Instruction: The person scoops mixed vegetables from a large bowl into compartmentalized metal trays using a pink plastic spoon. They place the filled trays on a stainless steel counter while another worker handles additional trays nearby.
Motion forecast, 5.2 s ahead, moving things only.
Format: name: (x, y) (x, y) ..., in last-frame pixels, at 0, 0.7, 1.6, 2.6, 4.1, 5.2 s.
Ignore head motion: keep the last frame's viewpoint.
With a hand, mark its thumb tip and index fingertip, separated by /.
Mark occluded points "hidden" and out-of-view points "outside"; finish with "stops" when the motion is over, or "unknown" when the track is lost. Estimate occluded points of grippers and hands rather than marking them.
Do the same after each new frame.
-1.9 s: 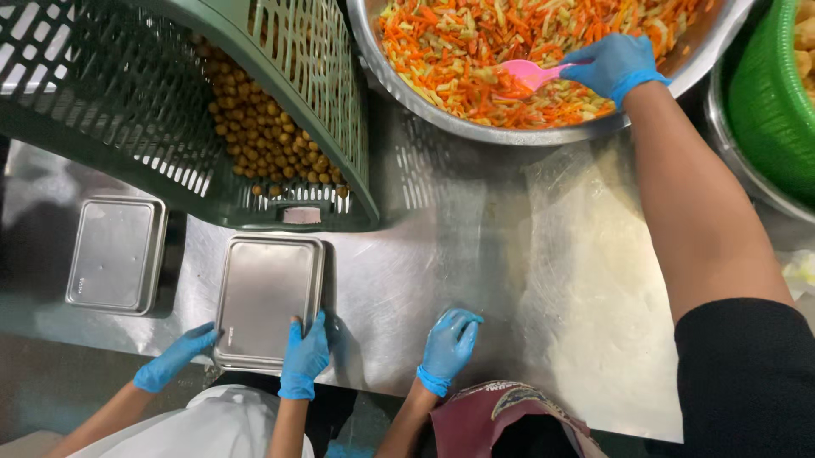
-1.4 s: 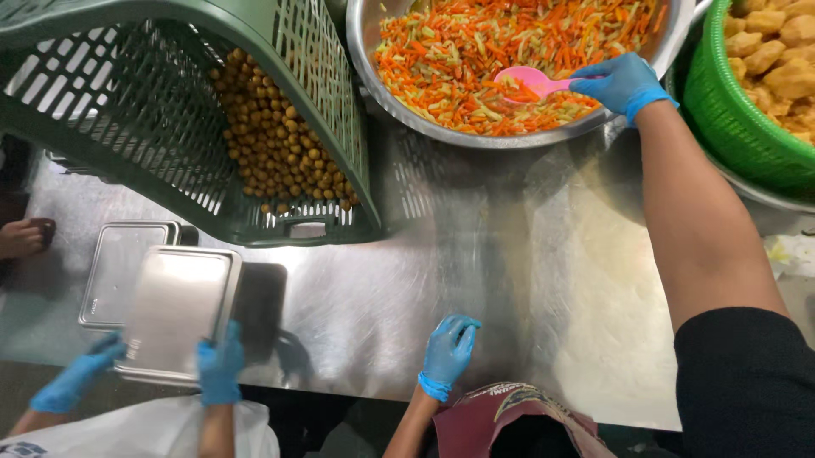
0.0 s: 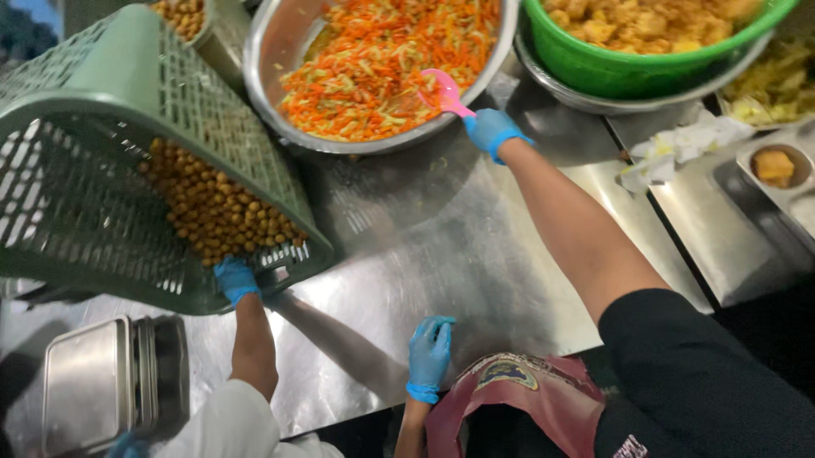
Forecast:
pink plastic spoon: (448, 95) (446, 90) (445, 87) (445, 82) (458, 222) (442, 255)
steel compartment meal tray: (787, 182) (787, 182) (787, 182) (787, 182) (435, 287) (243, 373)
left hand: (445, 324)/(450, 320) (450, 315)/(456, 312) (452, 311)/(457, 306) (498, 293)/(503, 288) (399, 300)/(397, 300) (424, 345)/(416, 346)
right hand: (460, 116)/(471, 126) (458, 112)/(469, 125) (457, 112)/(467, 125) (458, 108)/(464, 120) (496, 214)/(505, 210) (485, 272)/(479, 280)

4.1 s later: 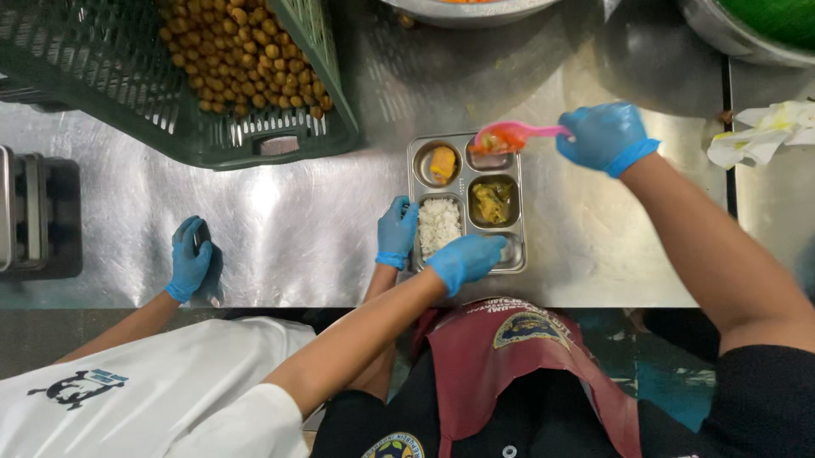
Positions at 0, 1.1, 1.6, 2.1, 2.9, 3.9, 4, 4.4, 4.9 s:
pink plastic spoon: (513, 135) (481, 169) (559, 172) (624, 219) (528, 188) (531, 175) (526, 170) (522, 124) outside
steel compartment meal tray: (466, 204) (230, 233) stops
left hand: (419, 206)/(415, 204) (426, 257)/(417, 255) (560, 240)/(558, 239) (532, 229)/(533, 233) (450, 264)/(442, 277) (450, 238)/(457, 240) (445, 233)/(455, 237) (439, 239)/(453, 243) (410, 245)/(423, 248)
right hand: (563, 138)/(574, 136) (523, 201)/(512, 207) (594, 223)/(572, 212) (644, 274)/(621, 260) (565, 227)/(545, 221) (565, 214)/(546, 208) (558, 208)/(540, 204) (533, 164)/(518, 154) (553, 57)/(554, 32)

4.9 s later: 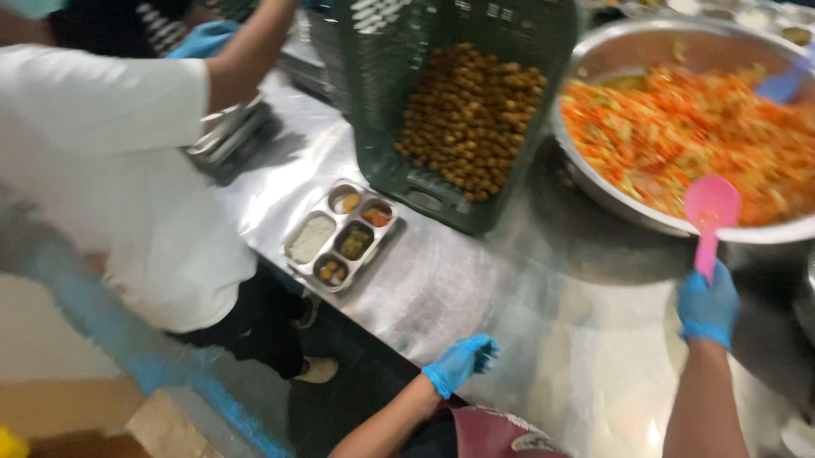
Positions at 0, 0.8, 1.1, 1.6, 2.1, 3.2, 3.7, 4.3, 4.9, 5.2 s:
pink plastic spoon: (711, 216) (721, 212) (717, 208) (687, 196) (680, 186) (692, 195) (706, 186) (740, 193) (746, 201) (774, 204)
left hand: (487, 336)/(495, 347) (512, 324)/(522, 336) (506, 321)/(516, 332) (492, 303)/(502, 314) (483, 293)/(492, 303) (520, 320)/(530, 331) (544, 328)/(551, 339) outside outside (703, 423)/(689, 414)
right hand: (698, 273)/(706, 257) (718, 247)/(717, 265) (707, 244)/(708, 264) (686, 234)/(688, 253) (679, 217)/(684, 233) (689, 224)/(676, 237) (699, 214)/(684, 225) (735, 222)/(719, 235) (747, 241)/(731, 245) (799, 237)/(790, 239)

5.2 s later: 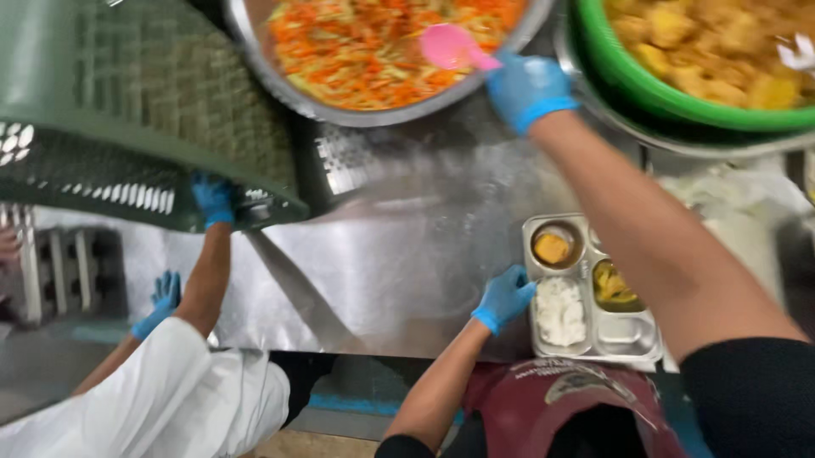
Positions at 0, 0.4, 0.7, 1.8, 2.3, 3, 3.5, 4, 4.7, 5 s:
pink plastic spoon: (456, 50) (434, 47) (373, 75) (419, 110) (427, 214) (433, 212) (438, 236) (503, 253) (611, 299) (614, 302)
steel compartment meal tray: (592, 290) (455, 261) (405, 247) (381, 268) (369, 301) (339, 341) (274, 390) outside stops
left hand: (533, 283)/(527, 277) (409, 266)/(409, 263) (371, 249)/(371, 246) (391, 282)/(392, 277) (379, 302)/(374, 292) (376, 311)/(375, 303) (407, 323)/(420, 303) (454, 337)/(456, 342) (585, 338)/(588, 346) (609, 326)/(611, 335)
right hand: (495, 72)/(498, 71) (471, 21)/(474, 23) (390, 68)/(394, 58) (456, 100)/(460, 82) (463, 206)/(456, 201) (477, 218)/(469, 213) (480, 254)/(477, 241) (549, 284)/(543, 267) (660, 345)/(651, 322) (666, 349)/(656, 325)

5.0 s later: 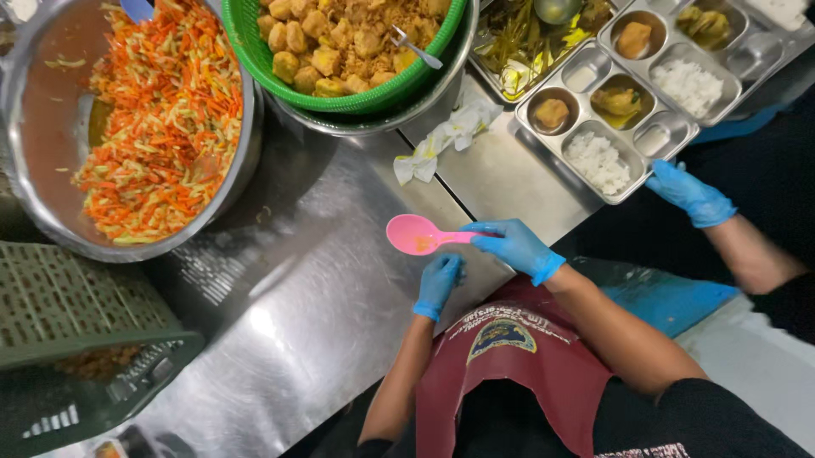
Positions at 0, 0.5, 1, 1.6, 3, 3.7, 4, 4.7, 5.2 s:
pink plastic spoon: (427, 235) (507, 225) (486, 236) (321, 233) (194, 167) (237, 290) (258, 294) (302, 254) (283, 170)
steel compartment meal tray: (606, 121) (606, 121) (542, 198) (396, 286) (297, 298) (302, 321) (318, 325) (280, 383) (279, 382)
steel compartment meal tray: (688, 51) (688, 51) (688, 51) (688, 51) (688, 51) (688, 51) (688, 51) (688, 51) (411, 259)
left hand: (459, 255)/(467, 261) (573, 184)/(566, 186) (516, 249)/(517, 248) (352, 330)/(350, 329) (250, 345)/(245, 338) (258, 379)/(253, 373) (276, 380)/(272, 375) (235, 429)/(225, 425) (386, 294)/(385, 296)
right hand: (477, 243)/(465, 232) (555, 243)/(545, 230) (533, 251)/(523, 238) (360, 231)/(354, 216) (210, 146)/(209, 131) (258, 260)/(244, 269) (287, 267)/(270, 275) (341, 265)/(336, 252) (328, 192)/(322, 174)

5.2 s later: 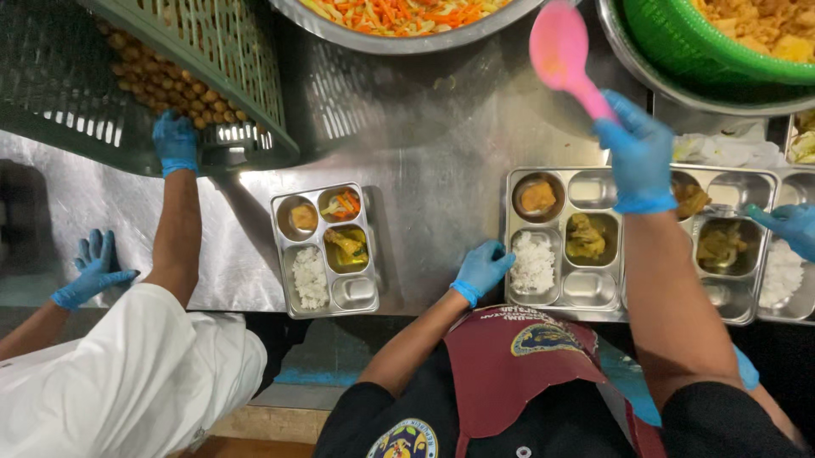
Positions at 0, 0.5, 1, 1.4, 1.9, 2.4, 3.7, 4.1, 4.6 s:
pink plastic spoon: (568, 60) outside outside outside outside (418, 109) (490, 64) (497, 99) (552, 140)
steel compartment meal tray: (564, 242) (507, 213) (445, 166) (439, 170) (425, 167) (412, 184) (287, 234) (281, 238) (281, 238)
left hand: (511, 253)/(501, 252) (454, 227)/(448, 231) (398, 190)/(393, 189) (390, 193)/(387, 192) (373, 193)/(369, 192) (357, 215)/(354, 215) (241, 255)/(232, 253) (444, 252)/(447, 247) (563, 264)/(557, 255)
right hand: (596, 124)/(601, 99) outside outside outside outside (468, 91)/(449, 89) (525, 113)/(524, 95) (530, 149)/(530, 131) (593, 193)/(591, 171)

